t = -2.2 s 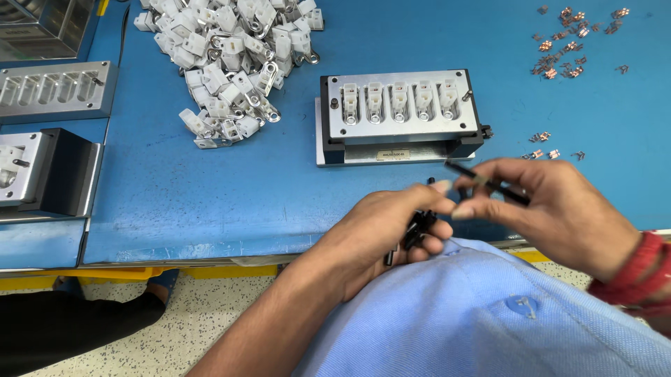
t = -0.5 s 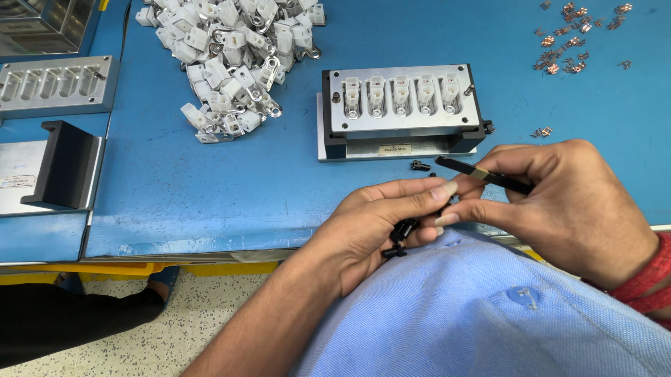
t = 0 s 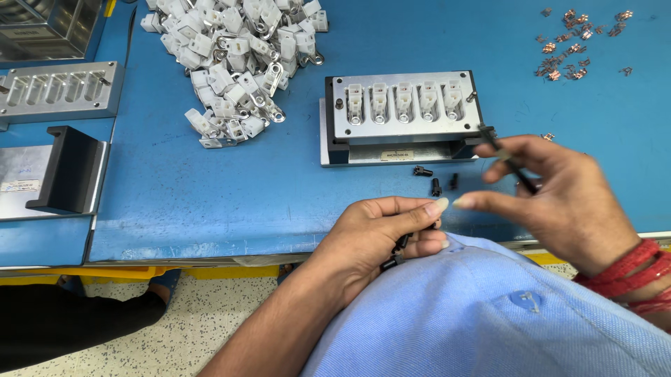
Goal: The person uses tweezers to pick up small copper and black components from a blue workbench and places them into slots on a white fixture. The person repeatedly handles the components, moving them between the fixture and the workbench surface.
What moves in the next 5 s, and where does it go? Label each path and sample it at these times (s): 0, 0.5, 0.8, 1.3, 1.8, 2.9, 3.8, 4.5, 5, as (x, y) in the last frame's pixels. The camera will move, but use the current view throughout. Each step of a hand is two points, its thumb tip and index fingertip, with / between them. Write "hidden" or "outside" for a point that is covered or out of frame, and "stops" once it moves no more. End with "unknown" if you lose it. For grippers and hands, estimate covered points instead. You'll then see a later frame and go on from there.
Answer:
black tweezers: (510, 161) (526, 175) (503, 182) (493, 190) (511, 170) (496, 178) (578, 168) (489, 188) (490, 163)
handful of black plastic parts: (399, 247) (398, 244) (393, 244) (395, 243) (405, 238) (407, 242) (410, 242) (396, 251) (405, 234)
black plastic plunger: hidden hidden (441, 201) (446, 207) (462, 181) stops
black plastic plunger: hidden hidden hidden hidden hidden (447, 211) (468, 168) stops
black plastic plunger: hidden hidden hidden hidden hidden hidden hidden (443, 206) (440, 180)
left hand: (434, 206)/(438, 214) (433, 207)/(441, 198) (423, 197)/(437, 195) (437, 202)/(442, 200) (410, 202)/(435, 211) (447, 199)/(438, 235) (435, 197)/(442, 217) (432, 196)/(438, 202) (413, 204)/(437, 213)
right hand: (469, 203)/(481, 156) (493, 193)/(493, 184) (465, 207)/(465, 181) (462, 221)/(461, 181) (483, 200)/(489, 188) (463, 218)/(451, 184) (542, 190)/(558, 177) (458, 217)/(455, 178) (448, 187)/(458, 149)

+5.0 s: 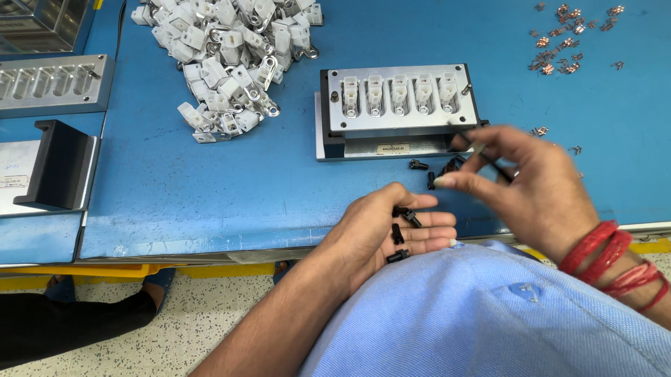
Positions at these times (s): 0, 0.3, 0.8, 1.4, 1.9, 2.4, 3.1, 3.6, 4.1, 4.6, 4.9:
black tweezers: (485, 156) (587, 136) (567, 156) (491, 174) (512, 164) (555, 138) (487, 180) (557, 125) (507, 154) (500, 150) (501, 149)
handful of black plastic parts: (402, 228) (402, 230) (407, 227) (402, 244) (404, 249) (405, 249) (393, 241) (385, 236) (407, 173) (413, 195) (414, 204)
black plastic plunger: (436, 174) (433, 159) stops
black plastic plunger: hidden hidden (426, 203) (450, 201) (487, 180) (476, 176) stops
black plastic plunger: hidden hidden hidden hidden hidden (455, 206) (468, 176) (478, 154) stops
left hand: (410, 199)/(433, 207) (413, 189)/(435, 202) (432, 185)/(452, 203) (444, 192)/(450, 211) (438, 215)/(445, 218) (449, 196)/(453, 221) (456, 190)/(447, 225) (387, 204)/(403, 197) (424, 170)/(440, 171) (419, 165)/(443, 165) (431, 172)/(445, 170)
right hand: (444, 181)/(454, 143) (543, 161)/(564, 144) (534, 183)/(536, 172) (456, 214)/(465, 196) (479, 205)/(488, 183) (518, 154)/(532, 146) (468, 209)/(454, 192) (530, 145)/(544, 123) (479, 181)/(474, 163) (462, 182)/(466, 166) (463, 181)/(465, 162)

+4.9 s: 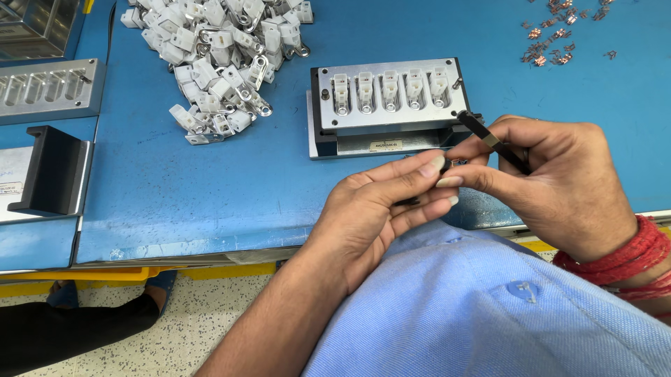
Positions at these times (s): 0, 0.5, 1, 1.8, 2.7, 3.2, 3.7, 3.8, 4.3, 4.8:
black tweezers: (494, 142) (486, 195) (564, 120) (487, 129) (513, 111) (609, 160) (566, 145) (573, 153) (549, 89) (547, 104)
left hand: (424, 167)/(439, 164) (459, 201)/(458, 199) (419, 188)/(429, 187) (431, 147)/(447, 179) outside/(423, 24) unknown
right hand: (457, 175)/(458, 157) (462, 228)/(444, 207) (528, 132)/(542, 126) (464, 156)/(453, 164) (480, 134)/(490, 127) (560, 168)/(573, 166) (534, 158)/(550, 162) (535, 163)/(543, 169) (499, 111)/(519, 75) (496, 135)/(505, 98)

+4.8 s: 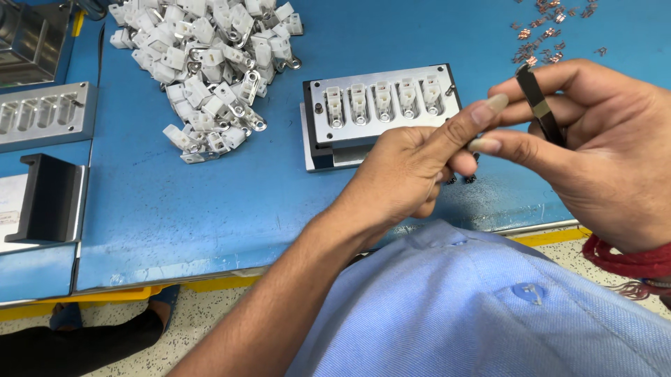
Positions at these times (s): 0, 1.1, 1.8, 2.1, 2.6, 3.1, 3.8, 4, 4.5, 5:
black tweezers: (541, 108) (599, 135) (492, 160) (489, 166) (527, 132) (631, 40) (483, 166) (487, 166) (490, 173) (533, 42)
handful of black plastic parts: hidden (416, 207) (417, 207) (409, 210) (399, 215) (406, 215) (412, 210) (417, 210) (415, 206) (414, 203)
left hand: (474, 110)/(458, 178) (424, 162)/(443, 189) (444, 162)/(448, 195) (464, 172)/(444, 212) (410, 183)/(429, 186) (429, 181)/(443, 181) (440, 161)/(448, 184) (445, 162)/(450, 187) (410, 198)/(418, 195) (436, 169)/(436, 178)
right hand: (492, 140)/(499, 103) (552, 148)/(578, 146) (474, 186)/(462, 169) (478, 197)/(458, 183) (505, 152)/(511, 145) (585, 41)/(609, 41) (461, 185)/(449, 162) (472, 185)/(458, 166) (472, 192)/(474, 166) (505, 63)/(528, 48)

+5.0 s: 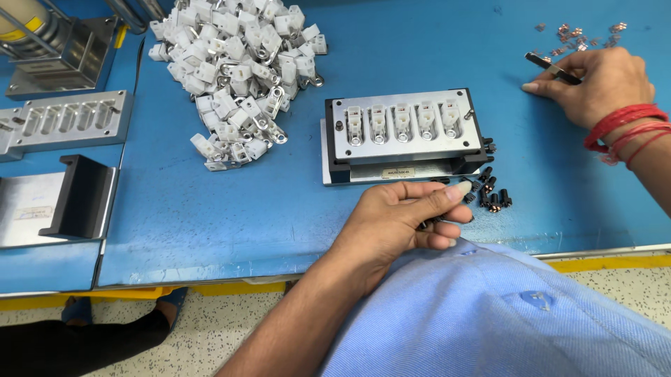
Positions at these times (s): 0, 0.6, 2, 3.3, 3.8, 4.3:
black tweezers: (554, 69) (503, 186) (504, 145) (561, 36) (501, 180) (473, 192)
handful of black plastic parts: (427, 223) (427, 224) (402, 222) hidden hidden hidden
left hand: (451, 190)/(450, 199) (454, 192)/(455, 190) (429, 176)/(433, 196) (419, 191)/(422, 191) (424, 183)/(422, 181) (430, 208)/(425, 206)
right hand: (524, 88)/(549, 75) (476, 209)/(470, 177) (478, 173)/(472, 158) (533, 54)/(555, 48) (463, 191)/(459, 163) (437, 228)/(424, 198)

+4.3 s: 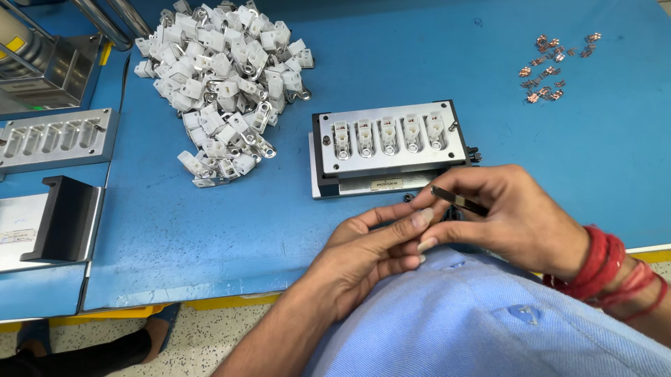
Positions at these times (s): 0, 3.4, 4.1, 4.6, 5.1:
black tweezers: (460, 201) (623, 135) (542, 148) (487, 179) (481, 200)
handful of black plastic parts: hidden (366, 85) (386, 245) (397, 242) (390, 254)
left hand: (420, 217)/(415, 215) (387, 43)/(417, 19) (390, 210)/(411, 199) (416, 196)/(433, 195) (420, 209)/(432, 208)
right hand: (427, 238)/(413, 208) (577, 148)/(590, 143) (511, 163)/(522, 166) (459, 196)/(455, 165) (449, 220)/(448, 189)

